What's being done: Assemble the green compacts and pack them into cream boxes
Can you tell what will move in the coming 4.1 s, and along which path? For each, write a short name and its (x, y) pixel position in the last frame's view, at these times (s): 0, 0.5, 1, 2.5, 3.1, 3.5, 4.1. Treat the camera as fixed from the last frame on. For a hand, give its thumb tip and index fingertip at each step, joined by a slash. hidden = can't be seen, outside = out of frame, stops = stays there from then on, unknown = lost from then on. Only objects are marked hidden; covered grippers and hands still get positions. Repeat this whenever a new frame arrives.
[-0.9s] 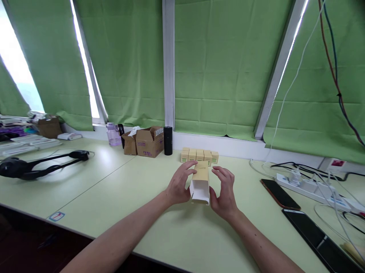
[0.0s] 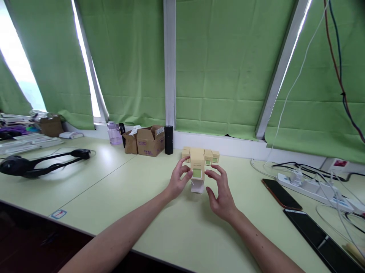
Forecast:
cream cardboard box: (197, 168) (199, 170) (203, 170) (203, 171) (206, 173) (205, 171) (203, 169)
left hand: (193, 172)/(190, 158) (194, 172)/(192, 162) (196, 178)/(195, 163) (200, 180)/(203, 171) (204, 190)/(204, 166) (205, 187)/(204, 167) (201, 180)/(202, 168)
right hand: (209, 188)/(207, 172) (210, 187)/(204, 174) (212, 182)/(208, 169) (209, 179)/(207, 171) (212, 177)/(211, 169) (210, 178)/(209, 170) (210, 181)/(208, 171)

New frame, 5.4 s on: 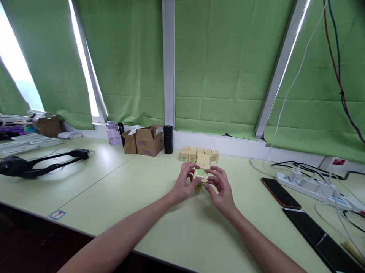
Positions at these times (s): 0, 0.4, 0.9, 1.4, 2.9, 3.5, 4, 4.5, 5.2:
cream cardboard box: (202, 167) (202, 167) (201, 166) (202, 161) (188, 174) (195, 181) (195, 181) (194, 184) (196, 187)
green compact: (197, 187) (197, 187) (197, 187) (197, 187) (198, 185) (208, 183) stops
left hand: (201, 178)/(200, 170) (200, 177)/(199, 170) (200, 176)/(199, 171) (198, 177)/(199, 166) (189, 173)/(186, 166) (195, 180)/(191, 168) (192, 171)/(193, 169) stops
right hand: (206, 182)/(206, 172) (206, 182)/(205, 172) (207, 180)/(205, 173) (204, 182)/(204, 169) (203, 191)/(199, 182) (213, 188)/(210, 179) (212, 187)/(210, 180) stops

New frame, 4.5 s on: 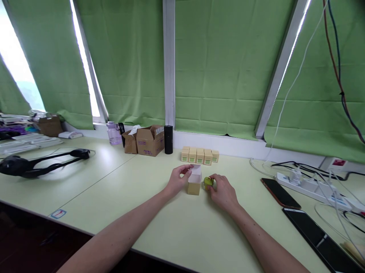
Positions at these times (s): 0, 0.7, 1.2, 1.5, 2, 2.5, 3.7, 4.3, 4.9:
cream cardboard box: (194, 184) (196, 187) (199, 190) stops
green compact: (208, 183) (209, 182) (210, 171) (204, 175) (204, 179) (200, 184) (200, 188) stops
left hand: (193, 171)/(194, 167) (194, 173)/(194, 169) (195, 177)/(197, 170) (195, 178)/(198, 170) (192, 181)/(197, 171) (192, 180)/(197, 171) (193, 180)/(197, 171) (193, 178)/(197, 171) (198, 179)/(197, 171)
right hand: (212, 187)/(210, 181) (213, 185)/(210, 179) (213, 176)/(213, 166) (208, 180)/(205, 171) (208, 183)/(205, 174) (205, 190)/(201, 182) (203, 183)/(200, 185) (215, 176)/(211, 176) (213, 178)/(211, 176)

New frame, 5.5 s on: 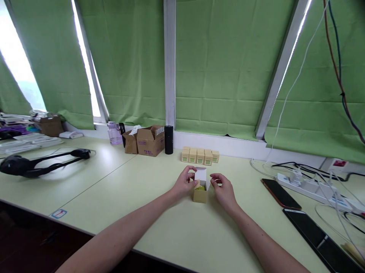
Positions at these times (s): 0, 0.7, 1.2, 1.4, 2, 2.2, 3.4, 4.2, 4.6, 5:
left hand: (201, 182)/(196, 173) (201, 183)/(196, 173) (202, 183)/(197, 173) (201, 183)/(196, 173) (200, 183)/(195, 171) (200, 183)/(195, 173) (199, 183)/(198, 182) (195, 179)/(196, 180) (198, 187)/(197, 188) (198, 188)/(197, 190)
right hand: (212, 179)/(210, 177) (209, 180)/(208, 177) (205, 181)/(206, 177) (205, 182)/(206, 177) (204, 183)/(205, 177) (204, 183)/(206, 177) (210, 182)/(206, 179) (207, 185)/(206, 184) (207, 186)/(206, 188) (208, 187)/(207, 190)

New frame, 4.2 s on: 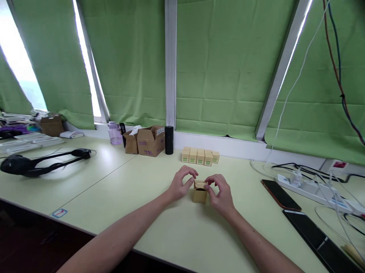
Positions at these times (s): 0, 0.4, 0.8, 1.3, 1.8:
left hand: (195, 179)/(196, 181) (198, 187)/(197, 188) (197, 189)/(197, 190) (197, 191)/(195, 193) (196, 191)/(194, 193)
right hand: (207, 185)/(206, 185) (207, 186)/(206, 188) (208, 188)/(207, 190) (208, 190)/(208, 193) (208, 190)/(208, 195)

